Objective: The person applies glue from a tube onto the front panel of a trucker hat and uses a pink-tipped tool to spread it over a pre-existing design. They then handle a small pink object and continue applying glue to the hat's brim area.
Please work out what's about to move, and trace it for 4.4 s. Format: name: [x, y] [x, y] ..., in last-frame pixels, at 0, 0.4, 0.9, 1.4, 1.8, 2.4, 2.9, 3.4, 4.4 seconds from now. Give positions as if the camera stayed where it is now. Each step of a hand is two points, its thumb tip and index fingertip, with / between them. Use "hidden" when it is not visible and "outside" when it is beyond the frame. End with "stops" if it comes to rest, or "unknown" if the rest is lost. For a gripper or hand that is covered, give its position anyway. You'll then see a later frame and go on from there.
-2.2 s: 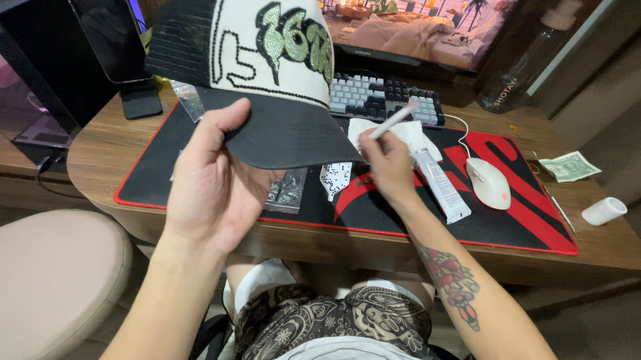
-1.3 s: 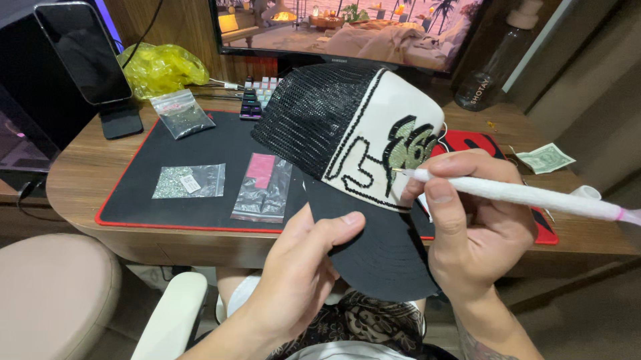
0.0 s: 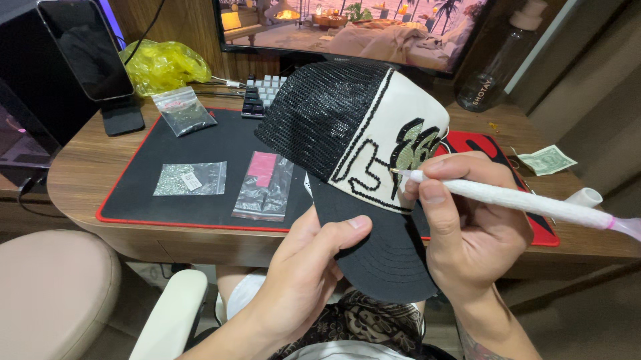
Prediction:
white pink-tipped applicator pen: [521, 199] [522, 199] [518, 199] [516, 199] [513, 198] [509, 200] [508, 200] [502, 225] [527, 234]
left hand: [360, 225]/[373, 202] [359, 225]/[372, 202] [359, 223]/[372, 202] [359, 222]/[371, 204] [358, 223]/[370, 201] [358, 222]/[369, 201] [358, 221]/[368, 202] [358, 222]/[366, 206] [351, 217]/[359, 206]
right hand: [432, 180]/[438, 176] [429, 180]/[436, 174] [428, 179]/[434, 172] [430, 179]/[434, 173] [427, 179]/[430, 172] [424, 180]/[427, 173] [423, 180]/[429, 175] [418, 188]/[420, 184] [442, 201]/[453, 195]

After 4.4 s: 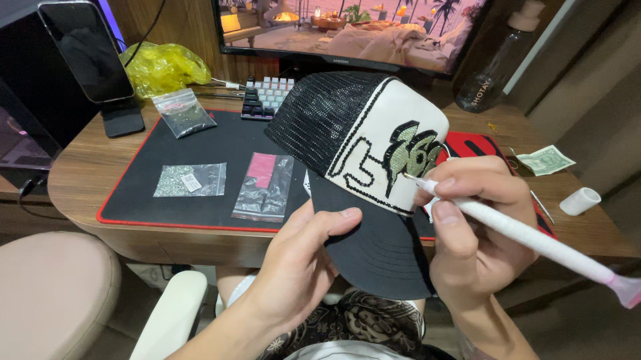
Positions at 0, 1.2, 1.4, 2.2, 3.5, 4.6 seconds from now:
black and white trucker hat: [366, 170] [400, 201] [396, 197] [184, 77] [245, 108] [249, 105]
white pink-tipped applicator pen: [523, 233] [549, 244] [536, 244] [356, 137] [376, 238] [358, 257]
left hand: [350, 217]/[358, 207] [338, 214]/[369, 204] [344, 223]/[357, 213] [162, 102]/[184, 88] [287, 164]/[296, 144] [291, 164]/[301, 146]
right hand: [439, 201]/[450, 195] [492, 204]/[507, 182] [458, 207]/[466, 190] [330, 149]/[327, 155] [317, 222]/[318, 202] [311, 238]/[299, 230]

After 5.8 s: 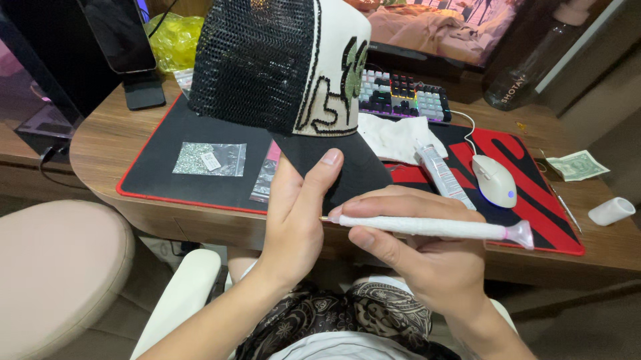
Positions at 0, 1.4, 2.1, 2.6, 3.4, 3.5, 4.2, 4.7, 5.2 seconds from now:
black and white trucker hat: [290, 88] [209, 62] [217, 67] [253, 72] [403, 167] stops
white pink-tipped applicator pen: [427, 227] [385, 137] [378, 135] [430, 130] [595, 233] [595, 234] [585, 231] stops
left hand: [330, 158]/[333, 122] [230, 101]/[227, 82] [246, 102]/[241, 84] [272, 117]/[266, 91] [386, 222]/[400, 207] [390, 227]/[410, 202] [398, 232]/[420, 208] [398, 232]/[419, 201] [397, 231]/[416, 206]
right hand: [350, 230]/[348, 212] [361, 152]/[360, 155] [357, 152]/[355, 158] [398, 137]/[396, 137] [507, 198]/[502, 196] [508, 195]/[504, 197] [501, 193]/[495, 193] [493, 191]/[490, 190] [499, 194]/[499, 191]

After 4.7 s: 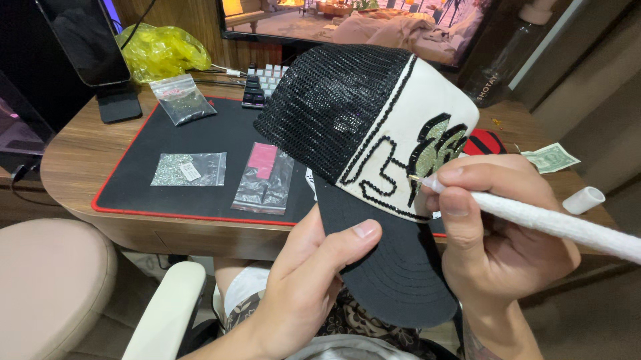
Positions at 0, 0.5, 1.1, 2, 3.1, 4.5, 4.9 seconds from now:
black and white trucker hat: [371, 166] [371, 167] [364, 161] [293, 106] [229, 90] [267, 99] [350, 153]
white pink-tipped applicator pen: [539, 218] [541, 218] [566, 156] [416, 142] [360, 131] [427, 126] [484, 155]
left hand: [368, 230]/[389, 199] [368, 229]/[387, 204] [337, 194]/[352, 178] [263, 136]/[273, 140] [200, 106]/[218, 104] [248, 127]/[256, 128] [332, 181]/[316, 171]
right hand: [455, 185]/[453, 184] [460, 188]/[461, 184] [524, 140]/[511, 148] [386, 141]/[381, 142] [337, 146]/[336, 151] [393, 127]/[390, 132] [414, 139]/[412, 146]

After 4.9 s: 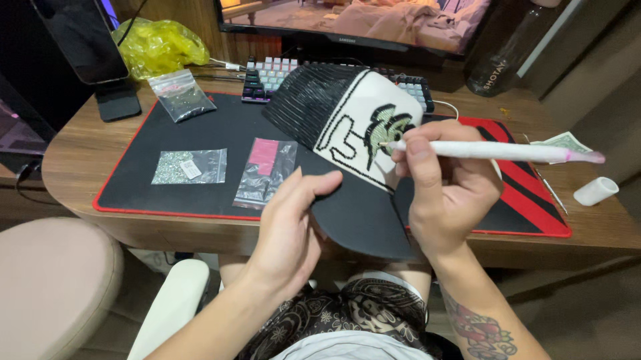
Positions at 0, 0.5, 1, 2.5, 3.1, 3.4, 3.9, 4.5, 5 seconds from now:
black and white trucker hat: [351, 150] [356, 155] [356, 156] [380, 170] [367, 161] [362, 155] [332, 132] [281, 100] [278, 99]
white pink-tipped applicator pen: [491, 151] [497, 174] [496, 178] [552, 182] [543, 179] [537, 172] [549, 157] [478, 122] [441, 132]
left hand: [332, 180]/[316, 169] [343, 194]/[344, 183] [342, 196]/[340, 191] [317, 176]/[336, 177] [310, 168]/[327, 170] [309, 163]/[324, 160] [296, 152]/[304, 153] [274, 139]/[274, 121] [274, 139]/[273, 117]
right hand: [416, 135]/[414, 143] [415, 154]/[415, 161] [415, 156]/[414, 164] [491, 166]/[478, 173] [479, 168]/[470, 169] [464, 162]/[459, 166] [498, 144]/[485, 152] [447, 112]/[439, 120] [414, 126]/[408, 131]

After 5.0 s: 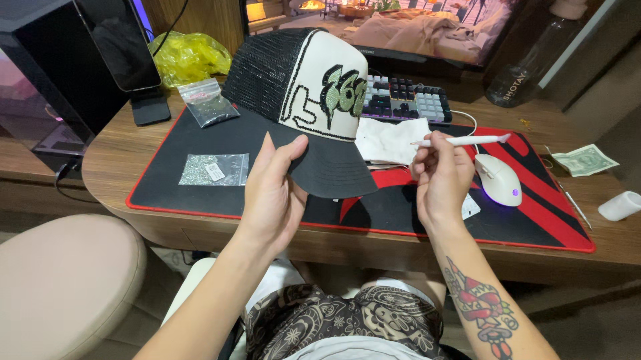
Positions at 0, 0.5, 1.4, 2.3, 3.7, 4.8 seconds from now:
black and white trucker hat: [303, 106] [301, 103] [267, 85] stops
white pink-tipped applicator pen: [461, 141] [417, 150] [385, 146] [379, 133] [361, 127] [410, 134]
left hand: [298, 143]/[297, 122] [296, 140]/[296, 121] [257, 120]/[255, 104] [255, 126]/[253, 107] [256, 122]/[255, 105] [259, 121]/[257, 105]
right hand: [433, 135]/[427, 139] [391, 150]/[388, 154] [359, 162]/[359, 163] [355, 152]/[355, 154] [334, 148]/[337, 149] [384, 136]/[382, 141]

